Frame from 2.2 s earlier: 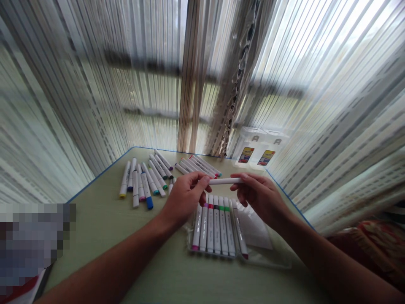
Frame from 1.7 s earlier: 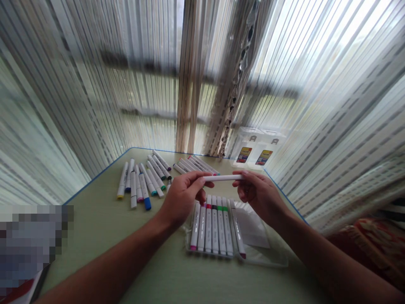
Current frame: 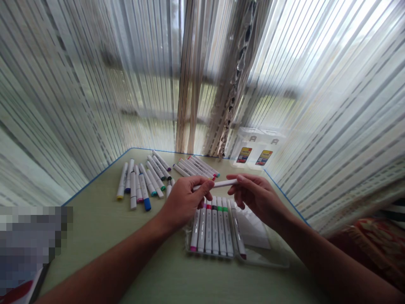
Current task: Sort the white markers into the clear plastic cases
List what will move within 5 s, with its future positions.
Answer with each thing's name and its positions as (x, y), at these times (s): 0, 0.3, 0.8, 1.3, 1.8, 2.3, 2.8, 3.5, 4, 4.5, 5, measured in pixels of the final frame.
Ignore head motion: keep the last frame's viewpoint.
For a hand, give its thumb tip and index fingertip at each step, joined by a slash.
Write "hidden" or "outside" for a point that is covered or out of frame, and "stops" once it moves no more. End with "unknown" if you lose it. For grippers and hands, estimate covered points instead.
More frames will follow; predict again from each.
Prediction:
white marker with grey caps: (219, 184) (222, 181) (222, 179) (224, 194) (220, 185) (222, 182) (228, 187) (226, 184) (229, 188) (226, 196) (231, 184)
left hand: (215, 180)/(215, 194) (213, 179)/(214, 186) (210, 177)/(211, 181) (223, 195)/(222, 194) (216, 185)/(217, 184) (221, 188)/(220, 181) (230, 201)/(230, 186) (224, 192)/(224, 181) (216, 193)/(220, 190) (216, 197)/(224, 194) (217, 191)/(221, 186)
right hand: (238, 177)/(228, 178) (241, 173)/(230, 175) (240, 171)/(233, 176) (225, 192)/(226, 197) (236, 177)/(231, 184) (237, 175)/(231, 177) (233, 180)/(227, 183) (234, 179)/(230, 182) (234, 194)/(236, 186) (235, 206)/(231, 194) (242, 189)/(241, 181)

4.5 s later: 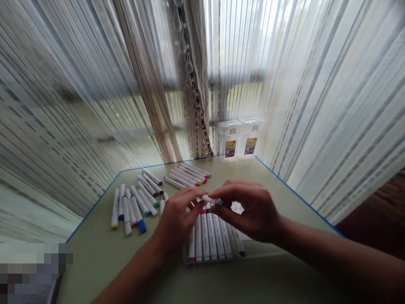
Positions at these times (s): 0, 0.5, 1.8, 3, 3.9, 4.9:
white marker with grey caps: (210, 200) (213, 186) (237, 208) (241, 222) (241, 223) (239, 228)
left hand: (204, 202)/(212, 196) (203, 197)/(208, 189) (239, 249)/(240, 234) (251, 261)/(257, 248) (250, 258)/(258, 253) (243, 254)/(235, 240)
right hand: (215, 211)/(209, 200) (220, 191)/(219, 183) (228, 191)/(227, 184) (234, 214)/(233, 202) (236, 218)/(233, 202) (226, 183)/(235, 192)

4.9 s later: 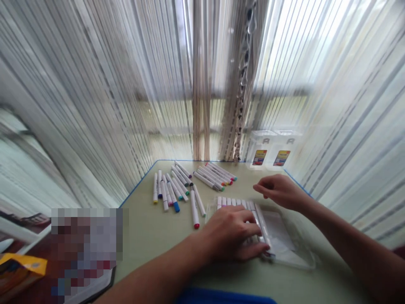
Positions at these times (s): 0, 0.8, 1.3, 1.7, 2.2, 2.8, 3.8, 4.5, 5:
white marker with blue caps: (173, 197) (173, 197) (173, 197) (172, 197) (191, 180) (242, 180) (255, 184) (256, 182) (251, 188)
left hand: (270, 250)/(259, 238) (200, 181)/(202, 183) (167, 185)/(168, 181) (172, 207)/(181, 202) (202, 185)/(204, 182) (235, 171)/(231, 174) (240, 189)/(243, 185) (236, 188)/(239, 187) (240, 191)/(239, 190)
right hand: (254, 187)/(261, 197) (250, 188)/(256, 197) (250, 188)/(255, 196) (250, 188)/(256, 197) (250, 186)/(255, 195) (253, 183)/(246, 184) (260, 176)/(262, 182) (259, 177)/(261, 183) (254, 184)/(257, 188)

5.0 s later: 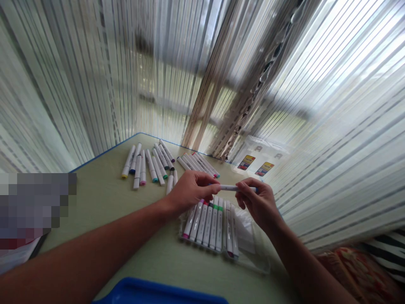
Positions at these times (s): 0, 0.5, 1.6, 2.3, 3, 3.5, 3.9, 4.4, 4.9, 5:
white marker with blue caps: (233, 188) (227, 198) (223, 184) (235, 182) (239, 186) (238, 186) (238, 184) (233, 189) (225, 193) (226, 193)
left hand: (223, 188)/(221, 188) (225, 194)/(224, 199) (207, 169)/(208, 174) (224, 182)/(228, 180) (230, 189)/(236, 185) (229, 193)/(233, 186) (221, 185)/(223, 185) (224, 190)/(222, 189) (226, 194)/(228, 196) (225, 192)/(226, 194)
right hand: (239, 185)/(239, 190) (222, 200)/(227, 202) (239, 195)/(228, 184) (245, 178)/(244, 183) (248, 180)/(250, 184) (248, 179)/(249, 184) (245, 181)/(247, 187) (235, 190)/(235, 191) (224, 198)/(229, 201) (226, 196)/(229, 201)

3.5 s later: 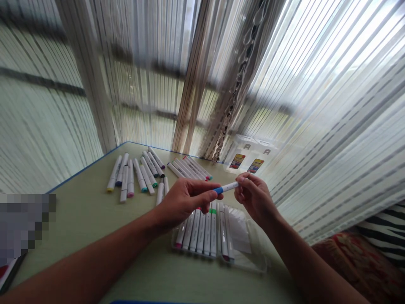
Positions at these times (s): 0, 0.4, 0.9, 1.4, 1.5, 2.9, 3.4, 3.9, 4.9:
white marker with blue caps: (228, 187) (228, 185) (224, 190) (216, 196) (217, 196) (212, 186) (212, 180) (218, 177) (218, 191)
left hand: (219, 196)/(223, 188) (212, 187)/(214, 188) (215, 192)/(214, 191) (217, 196)/(220, 198) (216, 194)/(218, 196) (198, 175)/(198, 179) (199, 173)/(200, 178) (201, 176)/(207, 174) (215, 192)/(213, 192)
right hand: (238, 178)/(240, 183) (235, 181)/(238, 186) (226, 191)/(227, 192) (216, 201)/(221, 203) (217, 198)/(222, 203) (232, 195)/(221, 186) (228, 187)/(222, 183) (235, 178)/(230, 177) (222, 193)/(224, 191)

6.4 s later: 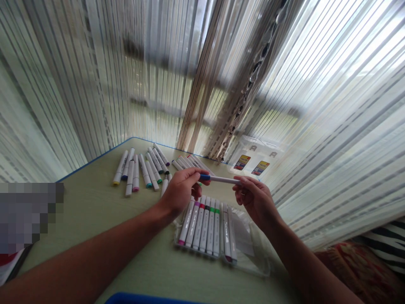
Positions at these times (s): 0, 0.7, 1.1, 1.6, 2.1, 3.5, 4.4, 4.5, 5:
white marker with blue caps: (221, 179) (220, 193) (221, 198) (217, 183) (223, 180) (224, 183) (223, 197) (224, 197) (217, 186)
left hand: (201, 174)/(209, 174) (219, 194)/(220, 193) (221, 198)/(222, 197) (214, 182)/(214, 180) (206, 179)/(214, 177) (214, 186)/(216, 184) (224, 199)/(222, 197) (223, 197)/(222, 196) (213, 180)/(215, 183)
right hand: (241, 179)/(235, 179) (223, 195)/(225, 195) (219, 202)/(222, 199) (234, 184)/(228, 184) (239, 178)/(233, 178) (241, 178)/(235, 180) (220, 200)/(228, 200) (220, 199)/(226, 199) (231, 188)/(227, 189)

